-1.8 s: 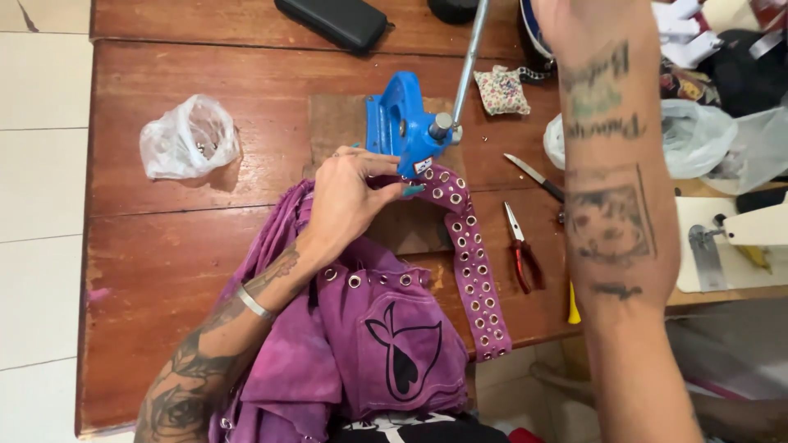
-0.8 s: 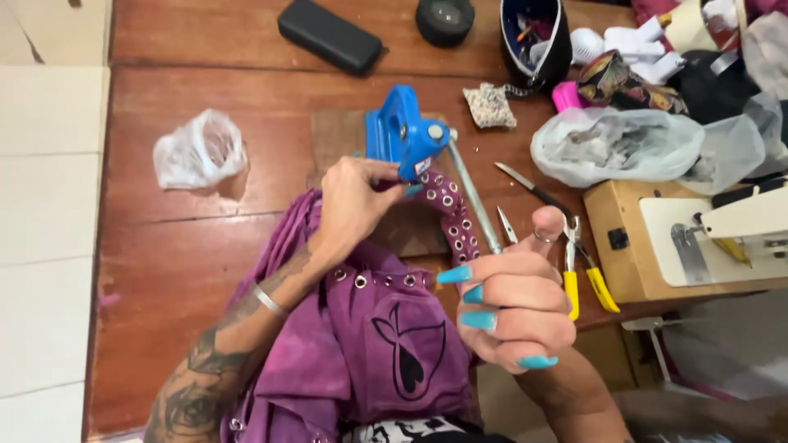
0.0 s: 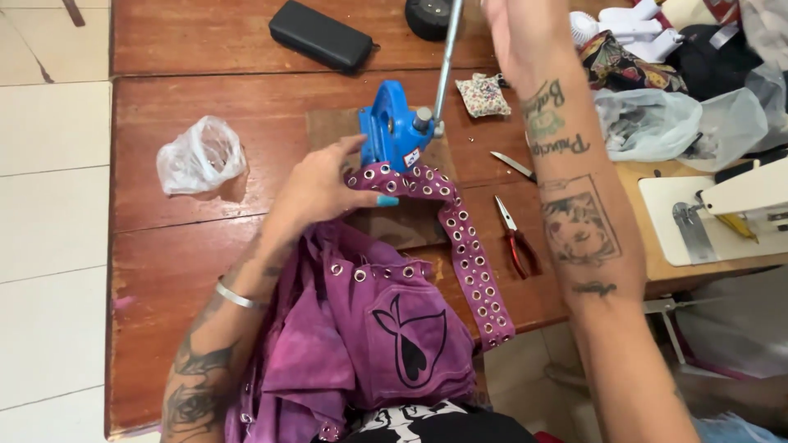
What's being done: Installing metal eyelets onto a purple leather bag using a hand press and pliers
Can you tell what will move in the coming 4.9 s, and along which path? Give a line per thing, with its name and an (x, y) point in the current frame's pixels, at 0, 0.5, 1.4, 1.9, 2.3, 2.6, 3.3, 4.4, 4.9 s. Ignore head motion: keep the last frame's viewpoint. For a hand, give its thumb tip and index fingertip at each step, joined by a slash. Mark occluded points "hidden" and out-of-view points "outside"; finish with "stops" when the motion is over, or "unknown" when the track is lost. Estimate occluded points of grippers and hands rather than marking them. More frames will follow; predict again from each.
purple fabric bag with eyelet strap: (363, 308) (362, 304) (383, 364) (373, 385) (367, 369) (365, 365) (355, 368) stops
metal lever of blue hand press: (448, 59) (440, 89) stops
red-handled needle-nose pliers: (515, 236) (515, 236) (515, 236) (515, 236) (515, 236) (515, 236) (515, 236) (508, 220) (413, 269)
left hand: (381, 205)/(369, 141) (359, 159)/(355, 165) (441, 311)/(435, 298) (388, 345)/(395, 365) (376, 287)/(360, 268) (361, 271)/(360, 258) (395, 232)/(407, 246) (354, 223)/(365, 240) (355, 226)/(369, 242)
right hand: outside (413, 154)/(416, 165) (488, 289)/(488, 290) (566, 310)/(571, 309) (486, 221)/(494, 216) (437, 160)/(447, 158) (413, 226)/(412, 235) (501, 237)/(519, 247) (445, 272)/(452, 275)

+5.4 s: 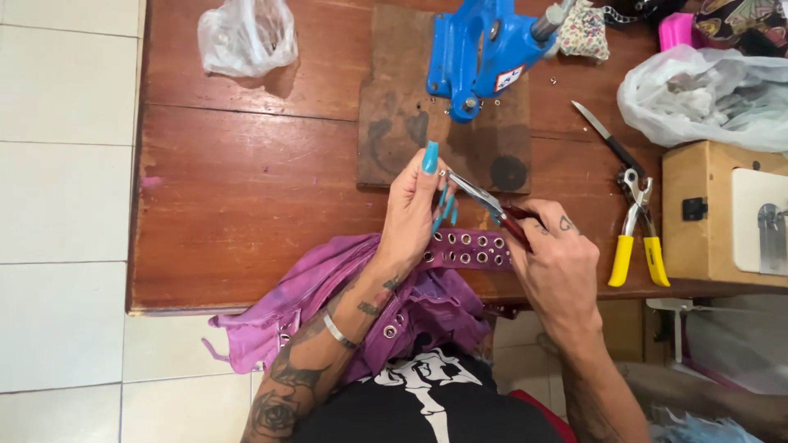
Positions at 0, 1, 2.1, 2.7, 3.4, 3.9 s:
red-handled needle-nose pliers: (499, 212) (543, 245) (523, 252) (511, 252) (515, 247) (508, 243)
small plastic bag of metal eyelets: (248, 37) (248, 37) (245, 45) (257, 18) (259, 29) (259, 29)
small silver eyelet: (443, 174) (519, 204) (494, 215) (478, 212) (475, 213) (471, 210)
left hand: (433, 160)/(444, 185) (307, 12)/(311, 0) (259, 46)/(221, 57) (258, 14)/outside (421, 113)/(410, 95) (417, 82)/(398, 88)
right hand: (505, 227)/(519, 232) (524, 249)/(528, 254) (508, 255)/(514, 258) (502, 255)/(512, 264) (504, 249)/(515, 257) (501, 249)/(514, 259)

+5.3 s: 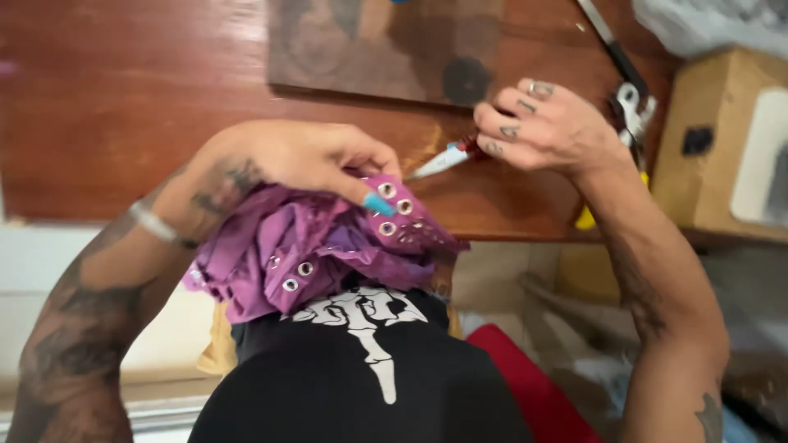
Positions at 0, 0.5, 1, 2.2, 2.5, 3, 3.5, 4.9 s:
purple fabric bag with eyelet strap: (320, 246) (312, 249) (317, 248) (312, 257) (298, 240) (286, 220) (279, 226) (244, 240)
red-handled needle-nose pliers: (461, 150) (452, 162) (465, 177) (435, 170) (472, 135) (547, 112) (542, 132) (542, 132)
left hand: (376, 203)/(386, 205) (394, 184)/(389, 188) (392, 179)/(386, 181) (420, 246)/(409, 236) (396, 199)/(389, 190) (404, 173)/(396, 167) (365, 177)/(363, 181) (292, 177)/(303, 178)
right hand: (479, 130)/(493, 136) (462, 164)/(481, 156) (455, 191)/(477, 179) (400, 196)/(410, 196) (461, 145)/(451, 163) (495, 136)/(518, 117) (405, 186)/(384, 142) (315, 65)/(316, 24)

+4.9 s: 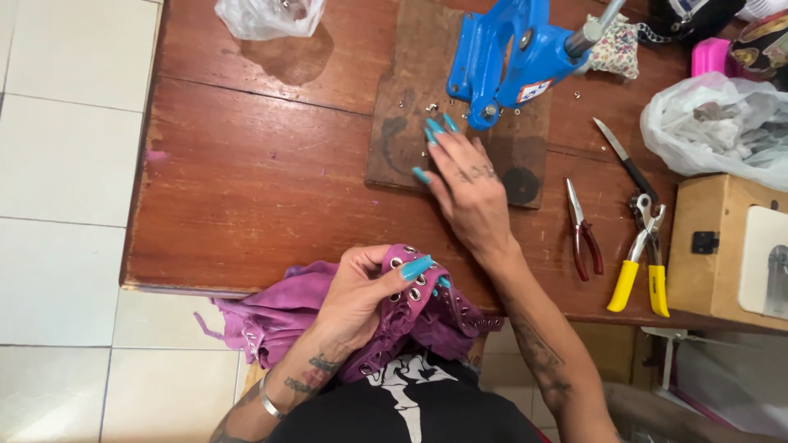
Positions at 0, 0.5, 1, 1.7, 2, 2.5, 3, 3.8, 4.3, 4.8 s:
purple fabric bag with eyelet strap: (357, 314) (374, 316) (368, 309) (349, 318) (348, 322) (341, 326) (336, 327) (334, 324) (397, 370) (456, 296)
left hand: (422, 267)/(423, 267) (461, 285)/(457, 278) (495, 300)/(506, 293) (489, 302)/(483, 314) (485, 308)/(479, 317) (480, 307)/(478, 324) (477, 306)/(473, 326) (468, 320)/(464, 329) (516, 365)/(526, 364) (544, 176)/(539, 181)
right hand: (419, 172)/(427, 144) (473, 221)/(470, 216) (521, 295)/(510, 284) (508, 293)/(501, 281) (508, 296)/(500, 289) (508, 288)/(501, 301) (502, 288)/(494, 290) (483, 299)/(481, 283) (530, 297)/(468, 287) (618, 134)/(615, 153)

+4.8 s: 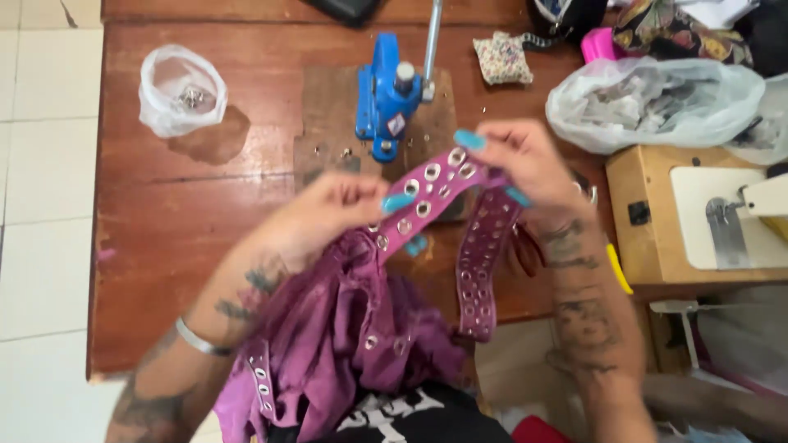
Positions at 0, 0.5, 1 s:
purple fabric bag with eyelet strap: (351, 326) (346, 296) (340, 299)
left hand: (399, 202)/(402, 206) (364, 136)/(359, 150) (359, 137)/(361, 147)
right hand: (460, 149)/(467, 165) (425, 136)/(430, 144) (415, 138)/(423, 144)

